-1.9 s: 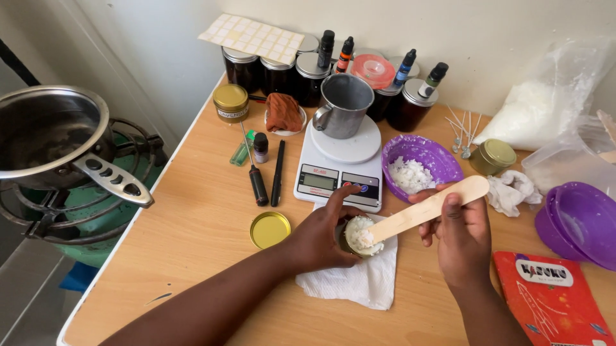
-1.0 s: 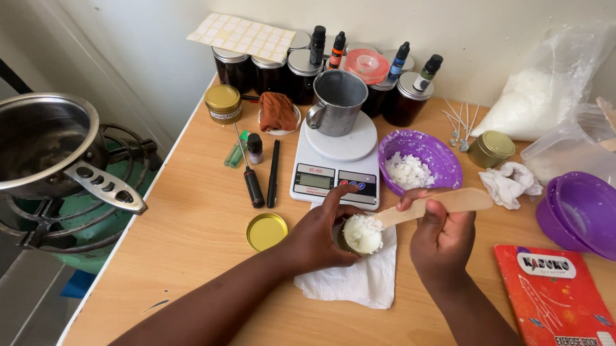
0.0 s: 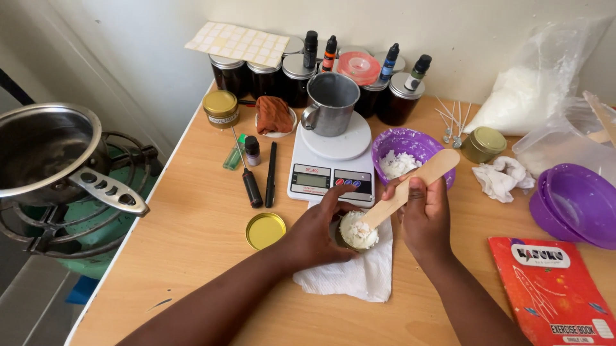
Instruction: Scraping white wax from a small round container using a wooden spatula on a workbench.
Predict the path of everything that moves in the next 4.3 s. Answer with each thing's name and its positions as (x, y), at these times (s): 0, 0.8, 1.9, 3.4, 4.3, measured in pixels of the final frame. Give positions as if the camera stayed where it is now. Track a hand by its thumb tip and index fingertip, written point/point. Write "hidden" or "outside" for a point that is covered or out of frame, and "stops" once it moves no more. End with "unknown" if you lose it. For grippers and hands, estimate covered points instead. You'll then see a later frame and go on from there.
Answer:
wooden spatula: (406, 191) (429, 204) (420, 226) (433, 204) (426, 200)
left hand: (351, 258)/(354, 188) (354, 261)/(359, 189) (359, 264)/(353, 186) stops
right hand: (418, 179)/(404, 181) (433, 201)/(420, 195) (414, 222)/(403, 218) (429, 203)/(430, 198) (423, 196)/(427, 195)

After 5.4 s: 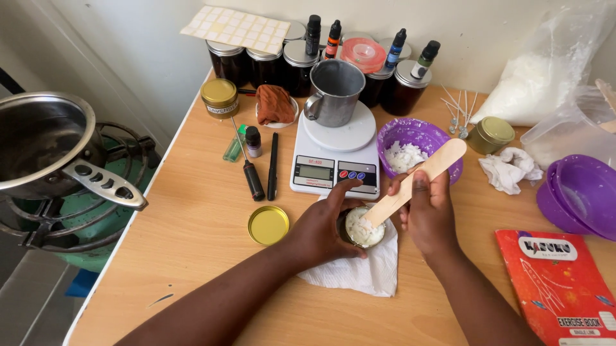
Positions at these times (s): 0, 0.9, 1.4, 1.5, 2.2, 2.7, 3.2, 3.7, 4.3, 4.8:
wooden spatula: (413, 184) (429, 198) (427, 187) (421, 186) (446, 201) (426, 192) (413, 185) (437, 210) (414, 200) (416, 184)
right hand: (423, 175)/(414, 174) (424, 195)/(418, 194) (430, 178)/(421, 176) (422, 176)/(414, 175) (442, 200)/(428, 194) (424, 185)/(413, 183) (422, 178)/(412, 180) (428, 209)/(418, 207) (408, 195)/(397, 199) (419, 174)/(409, 177)

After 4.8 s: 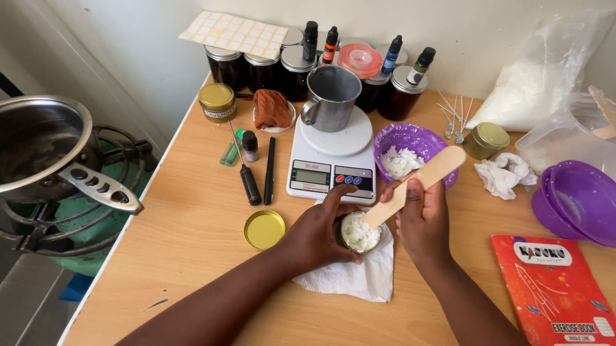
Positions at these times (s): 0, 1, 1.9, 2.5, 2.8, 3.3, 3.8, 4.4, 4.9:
wooden spatula: (412, 188) (477, 183) (476, 180) (467, 175) (469, 176) (470, 177) (462, 179) (506, 178) (454, 208)
right hand: (415, 179)/(405, 181) (499, 175)/(490, 171) (478, 174)/(469, 172) (464, 168)/(457, 167) (467, 167)/(460, 168) (463, 168)/(457, 167) (457, 167)/(449, 173) (538, 172)/(512, 168) (465, 197)/(464, 185)

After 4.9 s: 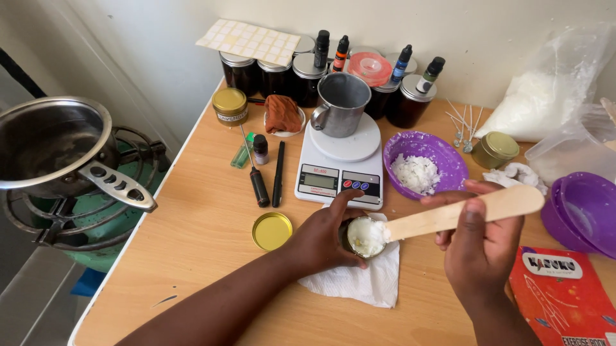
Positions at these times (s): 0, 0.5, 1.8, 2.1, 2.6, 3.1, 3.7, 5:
wooden spatula: (460, 214) (434, 220) (444, 210) (453, 213) (432, 209) (420, 206) (440, 218) (446, 213)
right hand: (471, 205)/(470, 192) (439, 208)/(453, 181) (462, 193)/(465, 180) (463, 207)/(455, 193) (433, 197)/(426, 196) (439, 189)/(431, 190) (444, 209)/(442, 202) (452, 202)/(466, 204)

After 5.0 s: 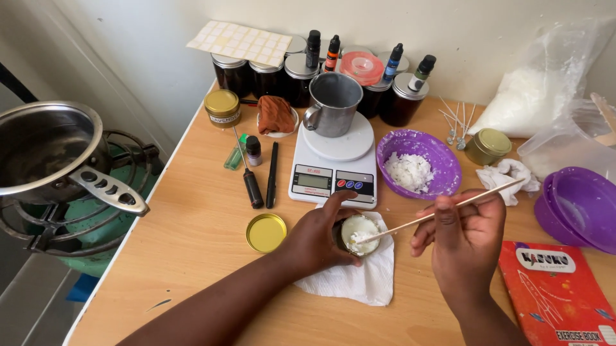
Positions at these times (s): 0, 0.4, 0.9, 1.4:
wooden spatula: (439, 211) (432, 217) (430, 217) (419, 220)
right hand: (444, 200)/(458, 202) (434, 202)/(454, 206) (430, 210)/(443, 207) (418, 214)/(414, 195)

